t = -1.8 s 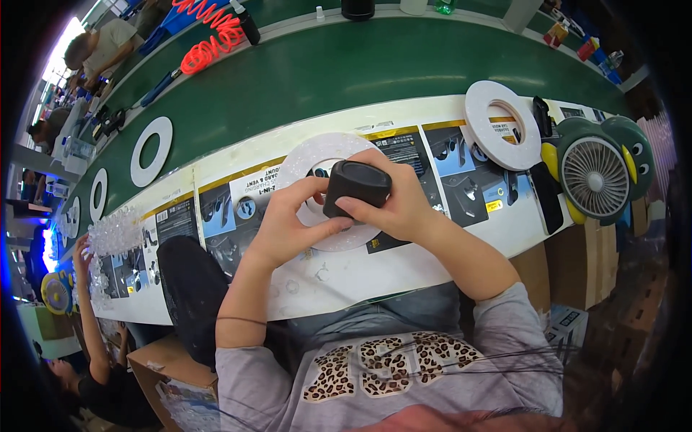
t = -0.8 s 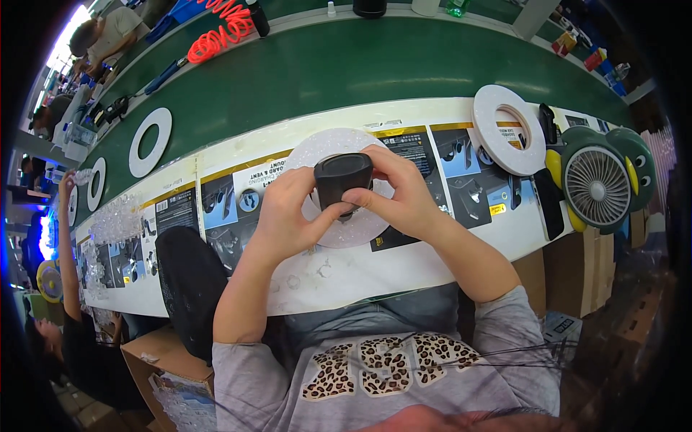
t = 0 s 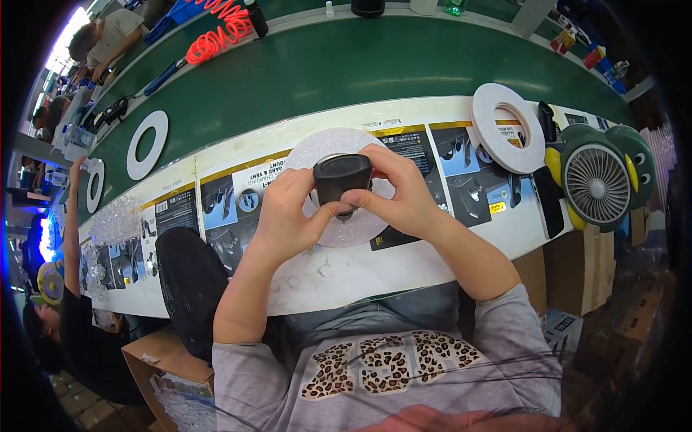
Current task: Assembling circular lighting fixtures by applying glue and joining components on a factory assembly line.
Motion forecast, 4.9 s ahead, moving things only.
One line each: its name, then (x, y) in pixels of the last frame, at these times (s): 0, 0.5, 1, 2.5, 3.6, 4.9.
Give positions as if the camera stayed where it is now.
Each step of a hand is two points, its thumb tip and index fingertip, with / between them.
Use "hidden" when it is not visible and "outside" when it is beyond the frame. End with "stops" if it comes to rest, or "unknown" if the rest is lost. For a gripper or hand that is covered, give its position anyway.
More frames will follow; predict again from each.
black glue bottle: (343, 181) (344, 182) (345, 184) (344, 185) (395, 119) (372, 107)
white glittery ring: (338, 187) (338, 187) (338, 187) (338, 187) (339, 185) (302, 73)
left hand: (344, 207)/(331, 183) (345, 207)/(332, 180) (352, 214)/(336, 181) (353, 209)/(336, 190) (327, 245)/(342, 200) (472, 191)/(514, 157)
right hand: (342, 203)/(346, 173) (343, 204)/(347, 173) (346, 196)/(350, 173) (344, 194)/(346, 175) (418, 98)/(395, 103) (387, 114)/(380, 103)

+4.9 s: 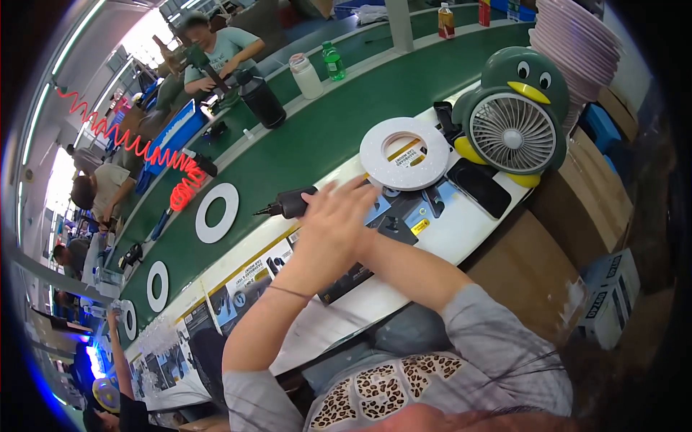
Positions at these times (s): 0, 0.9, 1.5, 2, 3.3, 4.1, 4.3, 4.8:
black glue bottle: (294, 203) (288, 202) (274, 211) (278, 208) (267, 211) (308, 184) (308, 180) (321, 177)
stack of white rings: (404, 153) (404, 153) (404, 153) (404, 153) (381, 126) (255, 275) (272, 281) (308, 274)
left hand: (362, 233)/(369, 191) (437, 188)/(453, 150) (452, 204)/(479, 174) (455, 208)/(478, 165) (393, 183)/(384, 157) (288, 318)/(265, 301) (306, 320)/(287, 304) (325, 322)/(317, 298)
right hand: (305, 203)/(301, 196) (297, 196)/(294, 196) (281, 201)/(285, 203) (288, 202)/(292, 199) (281, 197)/(277, 204) (318, 176)/(312, 174) (320, 173)/(315, 174) (328, 169)/(321, 169)

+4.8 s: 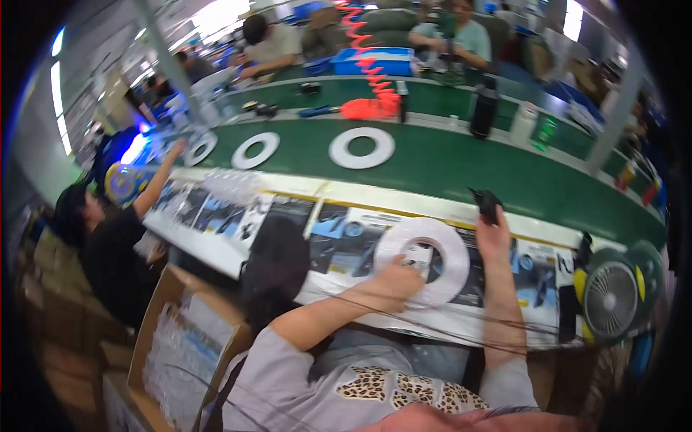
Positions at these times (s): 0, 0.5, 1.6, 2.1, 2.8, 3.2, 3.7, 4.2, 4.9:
black glue bottle: (488, 206) (497, 205) (501, 227) (515, 231) (496, 244) (492, 248) (500, 245) (496, 255) (489, 257)
stack of white rings: (422, 261) (429, 276) stops
left hand: (398, 306)/(412, 285) (400, 306)/(420, 287) (391, 214)/(394, 208) (398, 218)/(399, 211) stops
right hand: (498, 206)/(492, 200) (508, 208)/(501, 207) (517, 213)/(514, 211) (535, 209)/(529, 203) (509, 221)/(504, 216) (504, 228)/(500, 220) (521, 220)/(512, 216) (535, 223)/(513, 234) (523, 227)/(505, 242)

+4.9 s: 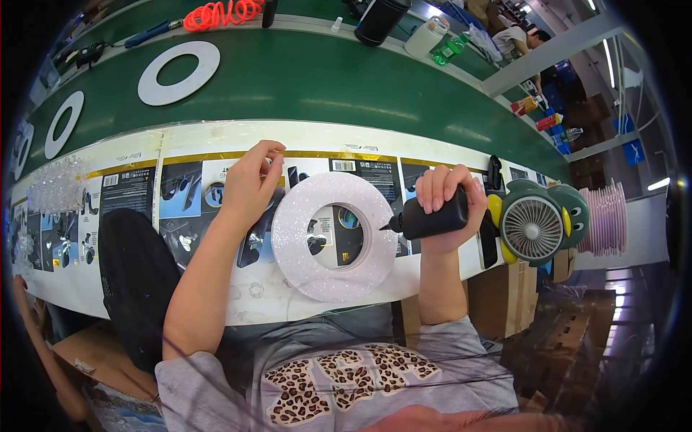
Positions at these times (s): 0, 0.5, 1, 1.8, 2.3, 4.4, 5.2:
black glue bottle: (431, 215) (431, 216) (431, 215) (426, 197) (426, 197) (448, 207) (445, 211)
right hand: (477, 179)/(453, 197) (476, 180)/(451, 200) (475, 181)/(451, 199) (469, 159)/(446, 180) (467, 158)/(444, 180) (489, 172)/(469, 189) (484, 177)/(463, 194)

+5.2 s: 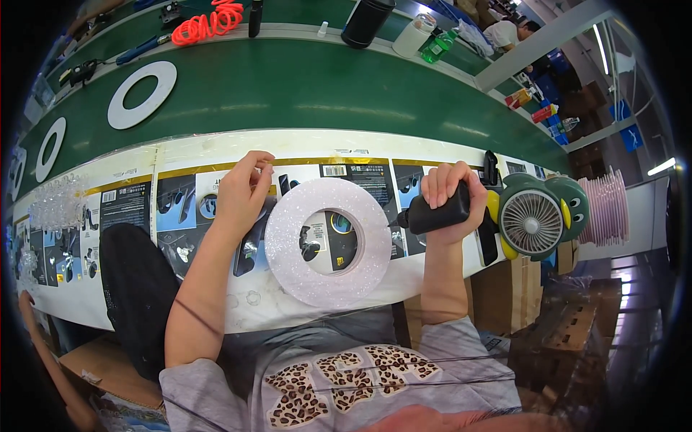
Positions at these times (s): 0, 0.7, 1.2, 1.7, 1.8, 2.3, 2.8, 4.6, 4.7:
black glue bottle: (437, 211) (434, 252) (422, 255) (421, 255) (423, 255) (438, 268) hidden (416, 272) (417, 271)
right hand: (475, 173)/(454, 192) (487, 219)/(457, 241) (468, 225)/(441, 246) (467, 225)/(439, 244) (472, 225)/(443, 246) (483, 240)/(458, 260) unknown

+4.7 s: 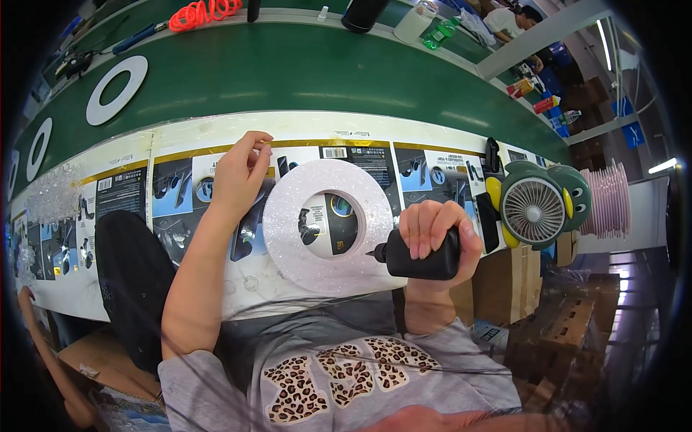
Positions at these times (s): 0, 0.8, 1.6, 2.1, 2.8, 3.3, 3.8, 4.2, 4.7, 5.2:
black glue bottle: (419, 254) (435, 268) (430, 265) (442, 253) (346, 256) (326, 244) (323, 239) (322, 238) (326, 253) (317, 265)
right hand: (472, 224)/(437, 247) (484, 239)/(452, 263) (474, 236)/(444, 259) (489, 215)/(463, 235) (387, 278)/(369, 213) (331, 266)/(341, 230) (328, 262)/(338, 229) (327, 260)/(337, 228) (327, 273)/(339, 240) (320, 284)/(329, 253)

